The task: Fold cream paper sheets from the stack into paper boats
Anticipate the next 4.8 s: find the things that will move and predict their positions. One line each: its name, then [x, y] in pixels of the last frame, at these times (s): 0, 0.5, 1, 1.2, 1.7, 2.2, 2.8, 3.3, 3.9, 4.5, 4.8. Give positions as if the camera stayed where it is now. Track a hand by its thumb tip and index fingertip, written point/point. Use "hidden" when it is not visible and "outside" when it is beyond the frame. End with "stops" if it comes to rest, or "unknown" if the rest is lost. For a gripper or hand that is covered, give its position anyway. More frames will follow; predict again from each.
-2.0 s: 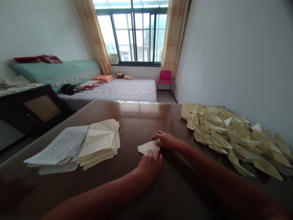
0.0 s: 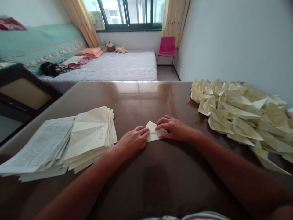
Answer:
left hand: [147, 140]/[150, 135] [147, 140]/[150, 135] [148, 139]/[148, 137] [146, 136]/[147, 138] [143, 131]/[143, 135] [143, 130]/[141, 131] [150, 141]/[154, 133] [149, 140]/[153, 133] [143, 141]/[143, 138] [147, 140]/[151, 134] [146, 138]/[150, 134]
right hand: [160, 137]/[156, 131] [157, 141]/[155, 133] [159, 135]/[156, 135] [159, 134]/[157, 135] [160, 129]/[160, 130] [160, 127]/[162, 127] [160, 127]/[162, 127] [163, 138]/[159, 135] [165, 137]/[162, 135] [158, 131]/[161, 129] [158, 130]/[160, 127]

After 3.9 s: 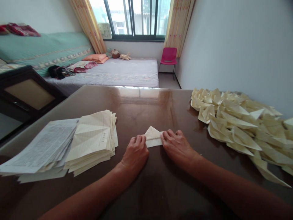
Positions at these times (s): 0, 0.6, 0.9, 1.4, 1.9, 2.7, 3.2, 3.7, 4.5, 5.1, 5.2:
folded cream paper sheet: [153, 137] [155, 137] [155, 137] [156, 139] [156, 140] [156, 147] [153, 149] [152, 143] [154, 136] stops
left hand: [144, 146]/[144, 143] [148, 144]/[152, 139] [147, 143]/[151, 139] [147, 143]/[151, 138] [147, 142]/[150, 138] [150, 142]/[152, 133] [151, 146]/[150, 137] [151, 138]/[146, 140] [149, 140]/[151, 140] [148, 136]/[146, 140] [148, 136]/[145, 141]
right hand: [165, 142]/[163, 141] [159, 136]/[162, 134] [159, 136]/[161, 132] [159, 137]/[163, 134] [161, 138]/[161, 134] [158, 147]/[162, 140] [159, 149]/[159, 143] [157, 145]/[156, 135] [162, 142]/[156, 139] [161, 134]/[164, 136] [161, 134]/[164, 135]

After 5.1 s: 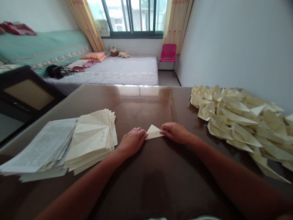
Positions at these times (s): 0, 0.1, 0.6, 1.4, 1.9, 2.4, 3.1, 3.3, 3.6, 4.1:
folded cream paper sheet: [154, 133] [154, 132] [153, 134] [156, 140] [156, 144] [157, 144] [158, 145] [159, 144] [160, 143] [157, 135]
left hand: [147, 134]/[145, 139] [147, 134]/[144, 139] [147, 138]/[142, 142] [147, 144]/[149, 145] [147, 143]/[143, 138] [145, 140]/[147, 135] [147, 144]/[147, 145] [147, 148]/[150, 146] [149, 149]/[150, 148] [152, 146]/[150, 140]
right hand: [160, 132]/[163, 134] [160, 132]/[163, 133] [159, 130]/[163, 130] [158, 141]/[155, 139] [158, 147]/[151, 142] [157, 147]/[152, 143] [158, 146]/[151, 142] [158, 140]/[152, 136] [160, 131]/[155, 125] [164, 129]/[165, 126]

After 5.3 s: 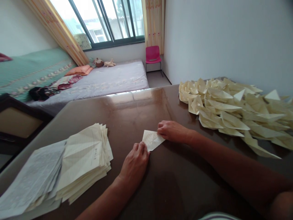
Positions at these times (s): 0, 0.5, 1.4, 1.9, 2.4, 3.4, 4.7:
folded cream paper sheet: [152, 140] [148, 137] [148, 135] [147, 134] [149, 134] [147, 134] [152, 141]
left hand: [147, 153]/[147, 148] [139, 150]/[141, 148] [139, 139]/[140, 134] [151, 151]/[152, 141] [151, 149]/[152, 139] [137, 146]/[140, 142] [146, 147]/[153, 137]
right hand: [161, 135]/[162, 138] [159, 140]/[160, 140] [157, 131]/[157, 132] [157, 131]/[156, 132] [158, 131]/[155, 131] [154, 139]/[156, 136] [155, 134]/[151, 128]

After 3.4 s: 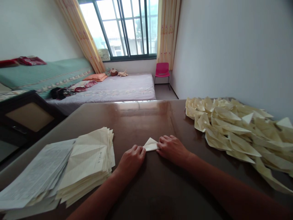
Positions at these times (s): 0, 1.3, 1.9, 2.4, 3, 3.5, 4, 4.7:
folded cream paper sheet: [151, 145] [156, 153] [156, 152] [156, 156] [156, 158] [156, 157] [156, 156] [154, 159]
left hand: [141, 156]/[144, 152] [149, 158]/[157, 149] [148, 157]/[155, 152] [149, 159]/[159, 151] [149, 159]/[159, 150] [151, 159]/[159, 151] [150, 158]/[160, 151] [148, 160]/[154, 154]
right hand: [158, 151]/[160, 149] [160, 146]/[156, 140] [161, 144]/[158, 142] [164, 148]/[156, 146] [162, 147]/[158, 148] [159, 146]/[158, 146] [158, 140]/[160, 140] [162, 164]/[150, 152]

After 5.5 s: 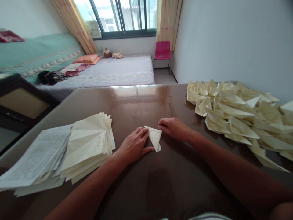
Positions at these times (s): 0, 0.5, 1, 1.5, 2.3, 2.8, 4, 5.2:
folded cream paper sheet: [154, 137] [155, 136] [153, 132] [154, 133] [152, 133] stops
left hand: [154, 148]/[152, 133] [151, 141]/[147, 137] [148, 142]/[150, 138] [147, 143]/[151, 138] [147, 146]/[150, 139] [148, 145]/[150, 140] [146, 145]/[149, 139] [143, 144]/[146, 140]
right hand: [159, 128]/[159, 130] [162, 139]/[155, 127] [161, 133]/[164, 129] [162, 132]/[162, 131] [161, 139]/[160, 139] [161, 136]/[158, 138] [158, 136]/[159, 137] [160, 138]/[160, 138]

